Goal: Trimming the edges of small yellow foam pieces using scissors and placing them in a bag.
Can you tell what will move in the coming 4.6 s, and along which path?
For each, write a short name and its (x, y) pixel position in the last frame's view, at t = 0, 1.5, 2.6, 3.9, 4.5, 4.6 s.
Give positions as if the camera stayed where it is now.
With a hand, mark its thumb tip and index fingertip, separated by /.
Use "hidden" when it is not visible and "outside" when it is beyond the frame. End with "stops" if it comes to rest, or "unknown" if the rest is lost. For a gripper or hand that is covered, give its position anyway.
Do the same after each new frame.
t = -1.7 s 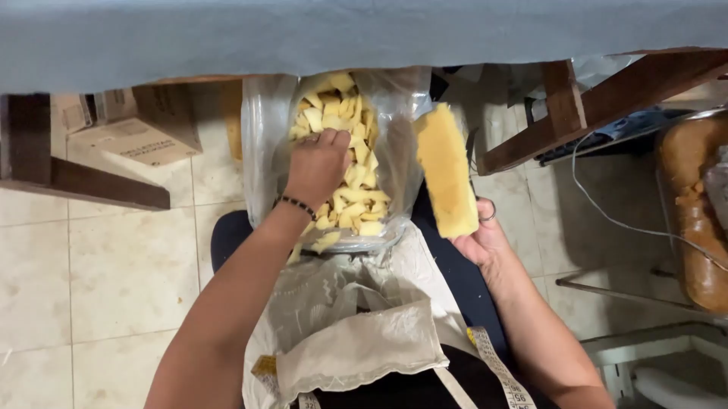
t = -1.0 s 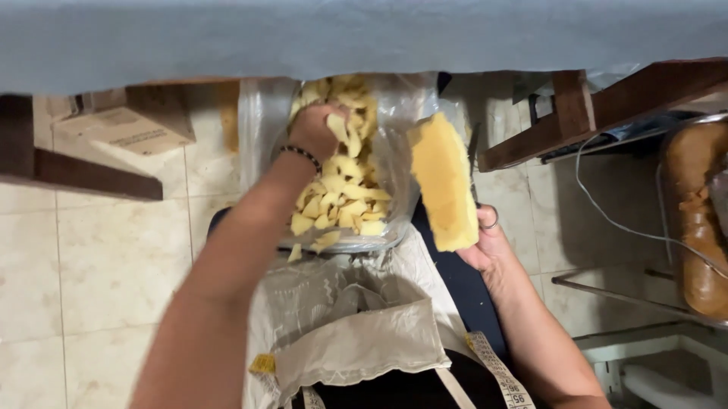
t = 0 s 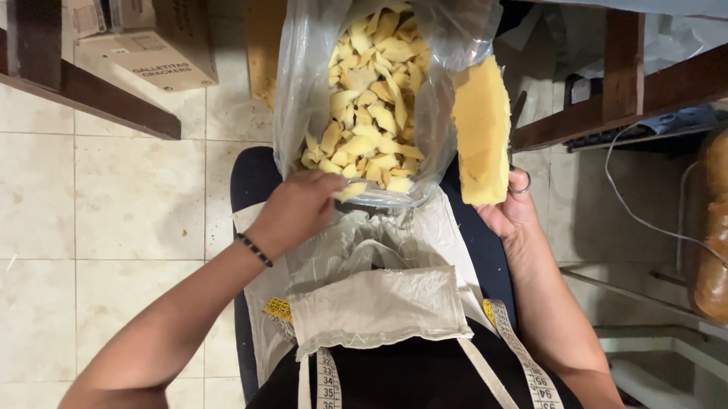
large yellow foam piece: (482, 132) (481, 137) (476, 137) (325, 184) (332, 184) (332, 183)
metal scissors: (512, 142) (512, 154) (512, 149) (382, 187) stops
left hand: (332, 200)/(342, 190) (368, 131)/(381, 101) (380, 147)/(382, 145) (331, 206)/(321, 183) (336, 203)/(327, 181) (339, 202)/(328, 180)
right hand: (503, 168)/(480, 159) (504, 171)/(477, 162) (502, 171)/(477, 162) (373, 229)/(389, 216) stops

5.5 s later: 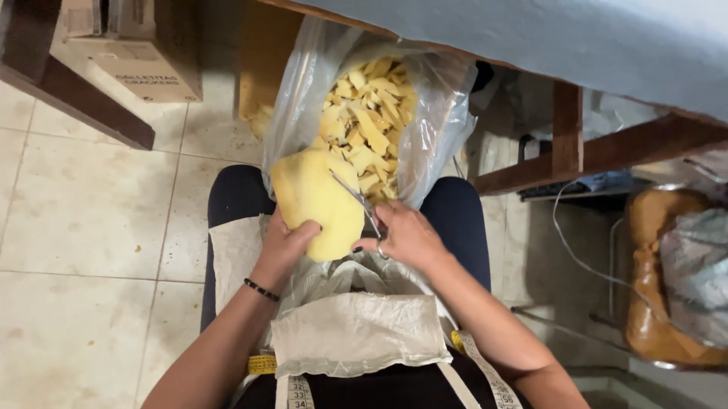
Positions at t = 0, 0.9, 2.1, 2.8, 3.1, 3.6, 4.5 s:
large yellow foam piece: (320, 203) (313, 199) (327, 209) (329, 207) (326, 208) (327, 217) (330, 225)
metal scissors: (366, 206) (376, 203) (373, 211) (370, 205) (384, 203) (369, 204) (374, 207)
left hand: (323, 223)/(312, 195) (307, 220)/(298, 193) (316, 231)/(311, 197) (324, 217)/(300, 185) (320, 205)/(305, 183) (326, 210)/(317, 198) (329, 215)/(320, 202)
right hand: (354, 249)/(379, 228) (372, 240)/(378, 234) (361, 252)/(375, 228) (360, 238)/(379, 242) (381, 239)/(390, 231) (364, 243)/(380, 239) (367, 247)/(393, 227)

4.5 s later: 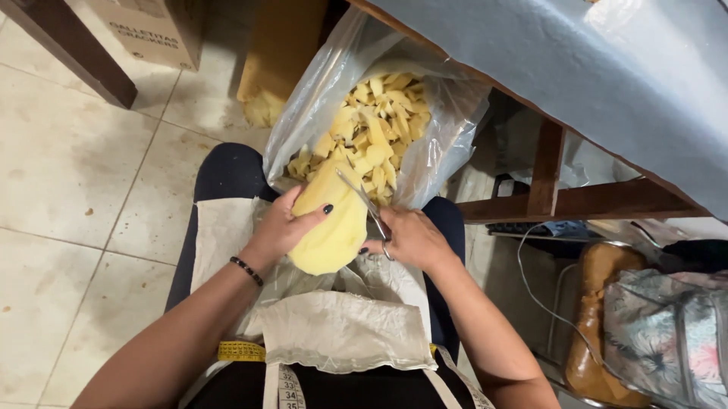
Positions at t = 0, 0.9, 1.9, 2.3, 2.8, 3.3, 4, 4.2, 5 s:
large yellow foam piece: (330, 219) (328, 226) (313, 222) (313, 221) (307, 211) (315, 208) (316, 210) (321, 213) (308, 211)
left hand: (332, 210)/(323, 196) (334, 206)/(326, 208) (328, 201)/(329, 173) (336, 198)/(337, 176) (328, 196)/(334, 167) (330, 193)/(342, 172) (337, 192)/(336, 183) (345, 191)/(336, 190) (336, 210)/(338, 188)
right hand: (359, 248)/(385, 234) (377, 263)/(378, 243) (378, 265)/(392, 238) (359, 247)/(380, 239) (381, 247)/(388, 238) (362, 250)/(375, 241) (367, 256)/(387, 230) (365, 248)/(389, 233) (377, 253)/(393, 235)

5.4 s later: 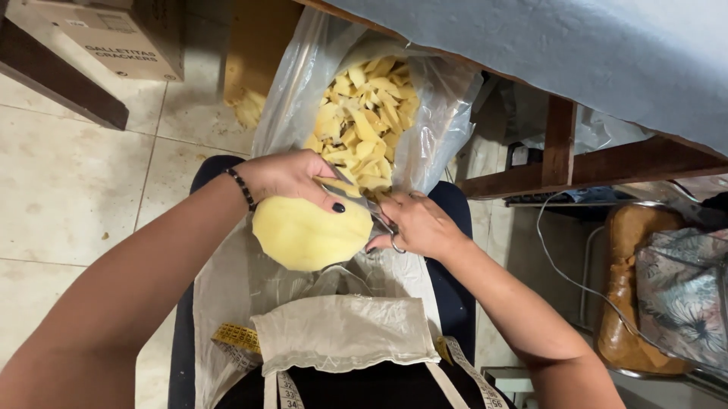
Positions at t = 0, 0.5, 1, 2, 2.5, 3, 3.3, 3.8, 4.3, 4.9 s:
large yellow foam piece: (312, 227) (319, 205) (355, 185) (304, 208) (304, 207) (314, 220) (312, 216) (315, 215) (316, 225) (318, 220)
metal scissors: (370, 206) (396, 192) (425, 184) (361, 205) (368, 205) (375, 224) (366, 215) (376, 207) (365, 210) (379, 203)
left hand: (341, 217)/(343, 204) (339, 198)/(346, 160) (372, 253)/(371, 214) (296, 227)/(277, 201) (299, 222)/(282, 196) (305, 235)/(296, 205) (306, 230)/(297, 199) (306, 231)/(298, 195) (309, 238)/(306, 211) (310, 234)/(307, 202)
right hand: (367, 249)/(388, 220) (389, 229)/(395, 221) (388, 193)/(384, 197) (360, 249)/(384, 232) (364, 243)/(382, 240) (372, 270)/(389, 238) (363, 260)/(381, 249) (379, 252)/(398, 246) (372, 256)/(391, 229) (381, 244)/(397, 236)

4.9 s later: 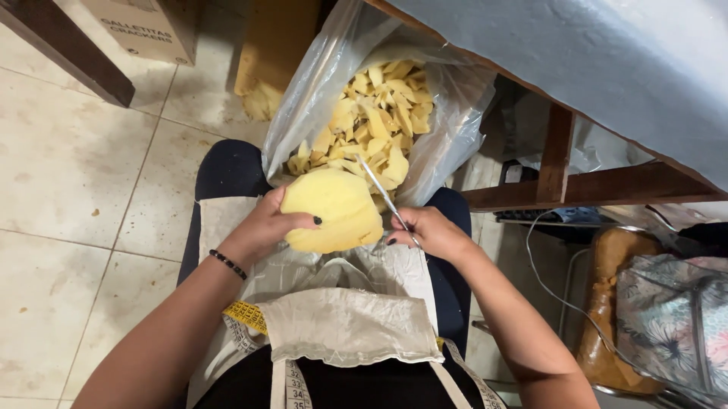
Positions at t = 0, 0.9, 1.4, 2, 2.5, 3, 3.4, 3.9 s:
large yellow foam piece: (331, 210) (332, 203) (333, 196) (321, 193) (316, 185) stops
metal scissors: (388, 201) (385, 214) (382, 202) (378, 203) (371, 198) (370, 198) (384, 205) (370, 198)
left hand: (323, 222)/(321, 192) (317, 216)/(319, 183) (324, 209)/(325, 174) (324, 210)/(309, 180) (318, 196)/(299, 172) (322, 198)/(303, 174) stops
right hand: (386, 240)/(402, 234) (394, 255)/(389, 242) (380, 240)/(387, 240) (367, 248)/(388, 226) (359, 238)/(376, 233) (356, 239)/(375, 234) (369, 244)/(389, 226) (363, 234)/(388, 224)

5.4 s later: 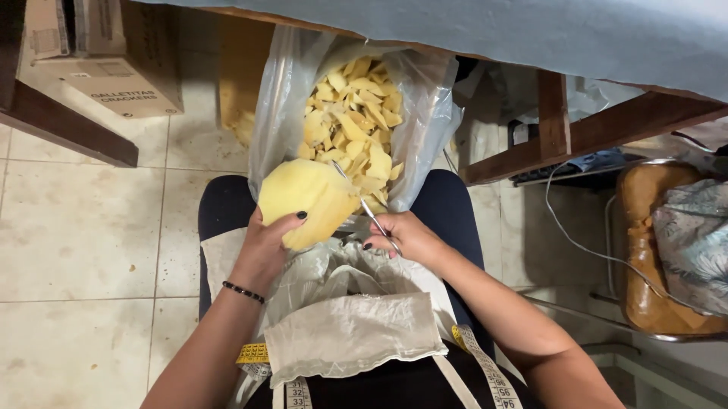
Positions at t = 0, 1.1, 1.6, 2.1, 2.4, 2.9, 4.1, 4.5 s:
large yellow foam piece: (307, 202) (298, 197) (305, 202) (297, 196) (305, 203) (312, 211) (319, 199) (324, 213)
left hand: (310, 213)/(293, 193) (305, 206)/(283, 186) (310, 216)/(293, 193) (302, 206)/(282, 184) (303, 207)/(293, 189) (314, 217)/(297, 195) (313, 196)/(291, 176) (317, 203)/(303, 177)
right hand: (364, 244)/(377, 241) (357, 234)/(376, 228) (359, 251)/(364, 236) (354, 239)/(369, 240) (377, 246)/(379, 237) (359, 252)/(378, 246) (363, 237)/(381, 236) (370, 259)/(375, 233)

